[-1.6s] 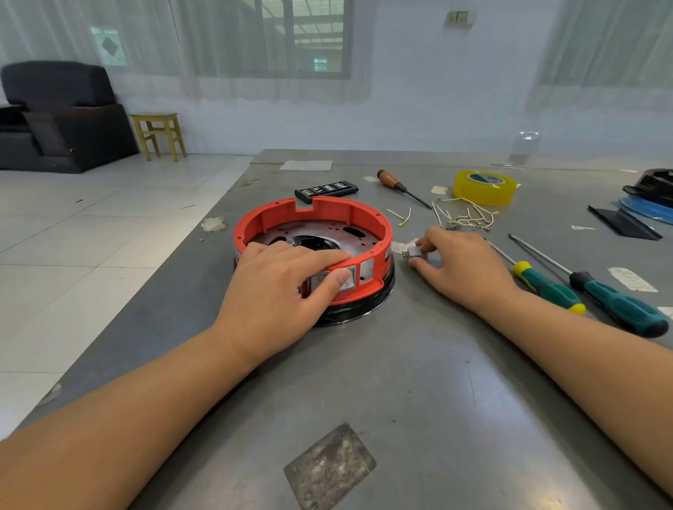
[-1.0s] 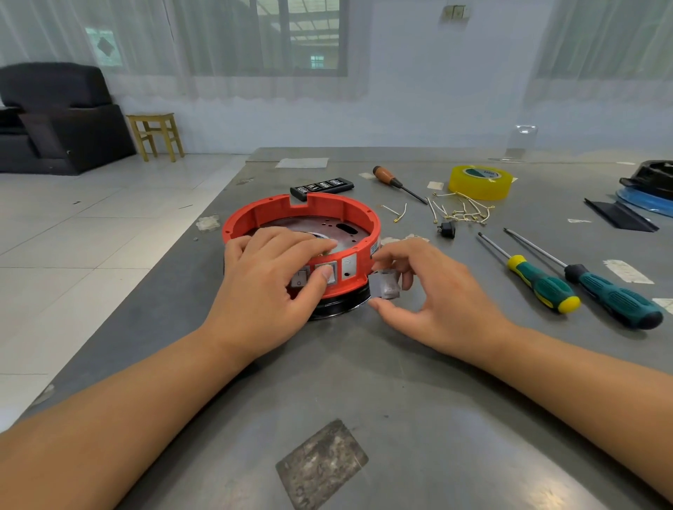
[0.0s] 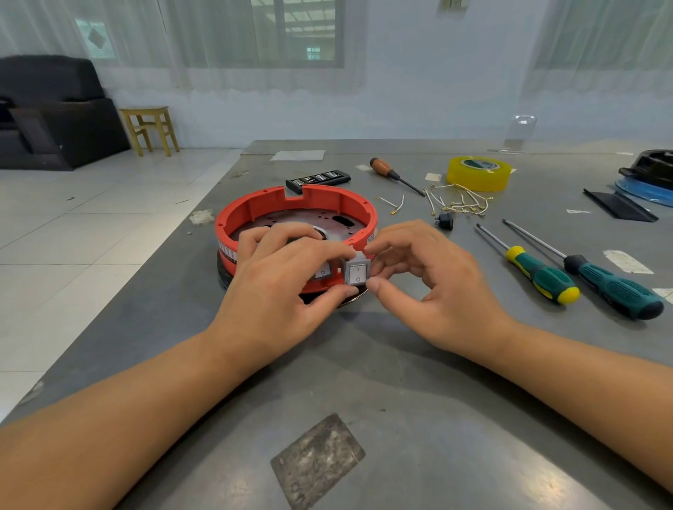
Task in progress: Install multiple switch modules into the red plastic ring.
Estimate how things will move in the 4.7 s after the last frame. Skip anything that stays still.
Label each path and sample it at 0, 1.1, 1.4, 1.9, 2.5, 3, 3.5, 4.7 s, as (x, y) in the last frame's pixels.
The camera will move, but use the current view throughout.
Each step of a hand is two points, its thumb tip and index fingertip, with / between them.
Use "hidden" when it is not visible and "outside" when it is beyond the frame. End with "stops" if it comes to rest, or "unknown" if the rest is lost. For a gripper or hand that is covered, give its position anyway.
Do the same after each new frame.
red plastic ring with black base: (297, 240) (297, 240) (297, 241) (297, 240) (318, 249) stops
grey rocker switch module: (356, 270) (360, 263) (354, 260) (348, 258) (342, 282) (342, 283) (342, 279) (349, 280)
left hand: (351, 285)/(348, 251) (320, 264)/(329, 237) (322, 263)/(329, 246) (323, 256)/(330, 247) (336, 267)/(331, 263) (329, 282)/(327, 266) (329, 279)/(327, 253) (299, 259)/(305, 250)
right hand: (372, 279)/(368, 250) (351, 275)/(367, 254) (344, 270)/(358, 254) (333, 268)/(353, 229) (346, 280)/(351, 254) (354, 285)/(350, 254) (354, 278)/(354, 251) (349, 267)/(359, 259)

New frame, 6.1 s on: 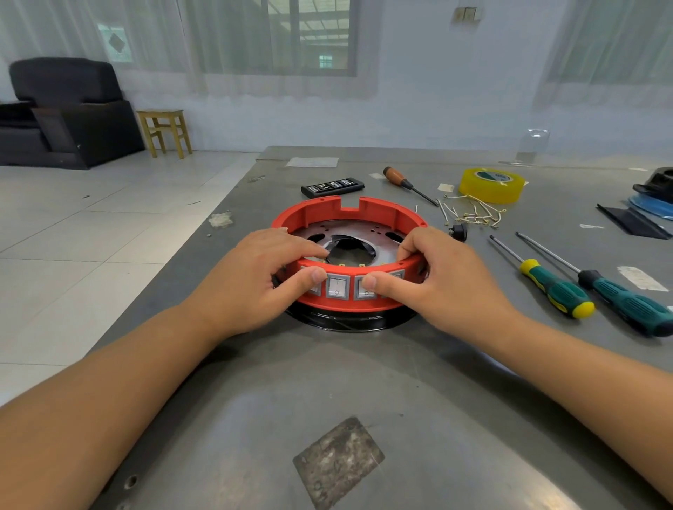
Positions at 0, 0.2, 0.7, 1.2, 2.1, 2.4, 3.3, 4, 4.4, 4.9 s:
red plastic ring with black base: (350, 257) (353, 255) (352, 254) (337, 265) (310, 257) (308, 257) (331, 255) stops
grey rocker switch module: (364, 287) (390, 281) hidden hidden (244, 230) (244, 229) (291, 213) stops
black power socket: (459, 231) (459, 231) (459, 231) (459, 231) hidden hidden (426, 263) (385, 288) (382, 275) (381, 283)
left hand: (322, 267)/(327, 251) (345, 278)/(351, 268) (310, 262)/(319, 252) (299, 249)/(301, 275) (336, 267)/(329, 268) (336, 264)/(324, 273) (327, 268)/(316, 277) (372, 276)/(363, 271) (381, 290)/(375, 262) (375, 287)/(372, 259)
right hand: (368, 282)/(402, 268) (380, 286)/(397, 267) (383, 294)/(393, 266) (411, 287)/(402, 244) (454, 240)/(450, 218) (451, 249)/(434, 242) (403, 274)/(411, 253) (410, 259)/(391, 271) (403, 271)/(388, 272) (386, 286)/(383, 267)

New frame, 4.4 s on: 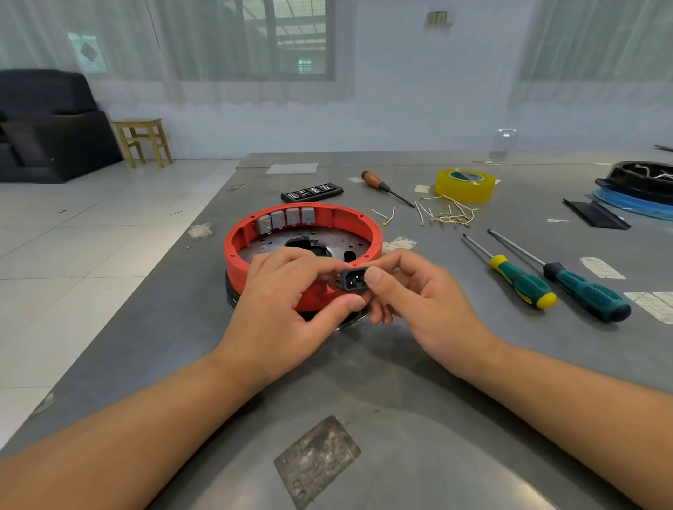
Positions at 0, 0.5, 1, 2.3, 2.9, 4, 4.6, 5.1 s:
black power socket: (353, 279) (353, 286) (335, 253) (336, 270) (338, 274) (339, 278) (338, 277) (340, 271)
left hand: (352, 293)/(347, 266) (348, 290)/(345, 264) (323, 286)/(309, 276) (337, 322)/(331, 255) (333, 310)/(324, 268) (335, 309)/(326, 271) (334, 306)/(326, 266) (334, 301)/(312, 269)
right hand: (373, 274)/(361, 275) (359, 289)/(355, 271) (343, 254)/(336, 240) (350, 307)/(343, 250) (350, 303)/(345, 260) (348, 302)/(340, 263) (348, 310)/(351, 249) (348, 298)/(352, 244)

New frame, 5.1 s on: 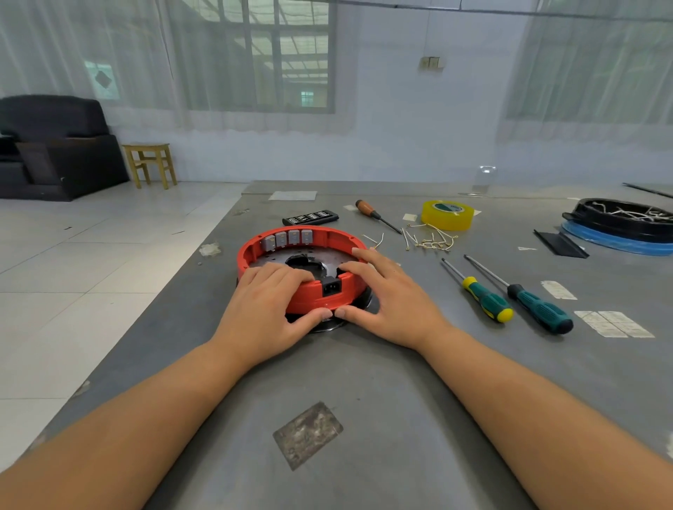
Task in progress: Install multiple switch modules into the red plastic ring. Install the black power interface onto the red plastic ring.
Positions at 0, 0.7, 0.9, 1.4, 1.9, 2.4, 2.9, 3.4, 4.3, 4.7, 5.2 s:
red plastic ring with black base: (304, 274) (302, 269) (300, 267) (290, 265) (290, 261) (290, 261) (290, 260) (296, 276) stops
grey rocker switch module: (269, 243) (272, 233) (275, 228) (275, 227) (279, 224) (279, 224) (277, 224) (279, 236) stops
black power socket: (331, 286) (327, 292) (313, 291) (291, 287) (286, 281) (288, 280) (288, 279) (297, 297) (290, 289) stops
short white wire with brass terminals: (370, 238) (370, 238) (370, 238) (370, 238) (370, 238) (363, 240) (371, 225) (358, 258) (310, 284) (310, 284) (320, 289)
left hand: (326, 310)/(308, 284) (318, 318)/(308, 295) (305, 301)/(293, 295) (295, 288)/(303, 280) (294, 284)/(296, 279) (296, 283)/(297, 279) (297, 282)/(298, 276) (313, 292)/(310, 291) (312, 278)/(318, 284) stops
right hand: (337, 308)/(342, 264) (354, 276)/(357, 251) (353, 286)/(354, 258) (377, 285)/(370, 282) (381, 246)/(381, 245) (381, 243)/(377, 245) (382, 228)/(381, 230) (365, 266)/(358, 264) (333, 295)/(327, 292) (347, 288)/(329, 289) (336, 295)/(329, 306)

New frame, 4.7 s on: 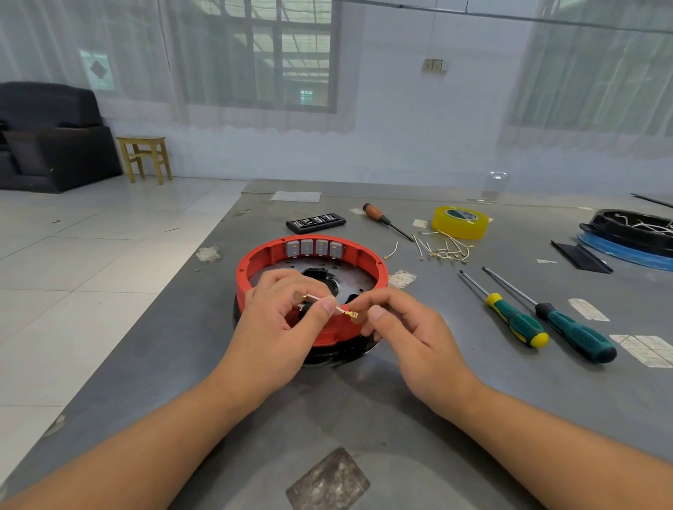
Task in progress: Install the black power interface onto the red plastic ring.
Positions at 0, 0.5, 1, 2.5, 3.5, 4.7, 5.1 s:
red plastic ring with black base: (312, 294) (312, 294) (312, 294) (339, 251) (346, 241) (351, 236) (348, 235)
grey rocker switch module: (292, 249) (292, 249) (292, 249) (322, 180) (335, 173) (356, 169) (351, 167)
black power socket: (305, 309) (305, 309) (305, 309) (342, 320) (352, 311) (341, 316) (341, 315)
short white wire with brass terminals: (330, 305) (343, 311) (350, 308) (396, 265) (403, 258) (362, 256) (361, 259)
left hand: (332, 298)/(337, 304) (339, 302)/(341, 302) (334, 298)/(338, 299) (320, 321)/(293, 304) (323, 299)/(298, 282) (320, 303)/(293, 267) (316, 303)/(290, 268)
right hand: (372, 309)/(351, 309) (357, 316)/(349, 330) (352, 324)/(349, 323) (383, 280)/(378, 282) (398, 264)/(394, 263) (348, 273)/(350, 263) (350, 277)/(351, 264)

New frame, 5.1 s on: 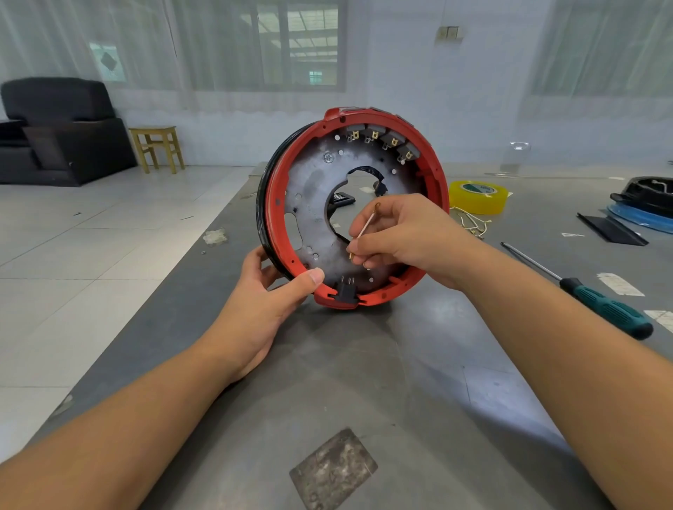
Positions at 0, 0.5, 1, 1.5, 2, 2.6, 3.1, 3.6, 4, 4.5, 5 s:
red plastic ring with black base: (353, 208) (354, 208) (354, 208) (353, 208) (351, 207) (349, 207) (351, 207) (348, 208) (346, 207) (336, 207) (314, 212)
grey rocker switch module: (354, 134) (354, 134) (354, 133) (354, 133) (345, 134) (342, 134) (346, 133) (342, 134) (335, 134) (315, 137) (291, 144)
black power socket: (347, 293) (347, 293) (347, 292) (347, 293) (341, 295) (342, 295) (343, 295) (343, 293) (342, 293) (338, 285) (321, 273)
short white wire with brass terminals: (364, 228) (358, 236) (354, 242) (353, 245) (348, 249) (342, 261) (343, 262) (329, 255) (328, 263) (327, 259) (307, 250)
left hand: (320, 280)/(294, 245) (323, 279)/(295, 247) (319, 277)/(295, 245) (319, 277)/(296, 250) (318, 284)/(302, 253) (317, 283)/(300, 247) (319, 282)/(301, 246) (318, 280)/(300, 247) (315, 278)/(303, 254) (308, 270)/(296, 254) (293, 257)/(284, 253)
right hand: (356, 252)/(357, 239) (349, 258)/(354, 236) (346, 265)/(350, 239) (344, 270)/(349, 246) (340, 273)/(343, 249) (344, 248)/(354, 234) (341, 251)/(353, 265) (329, 260)/(336, 266) (330, 266)/(328, 267) (342, 262)/(345, 261) (354, 283)/(356, 259)

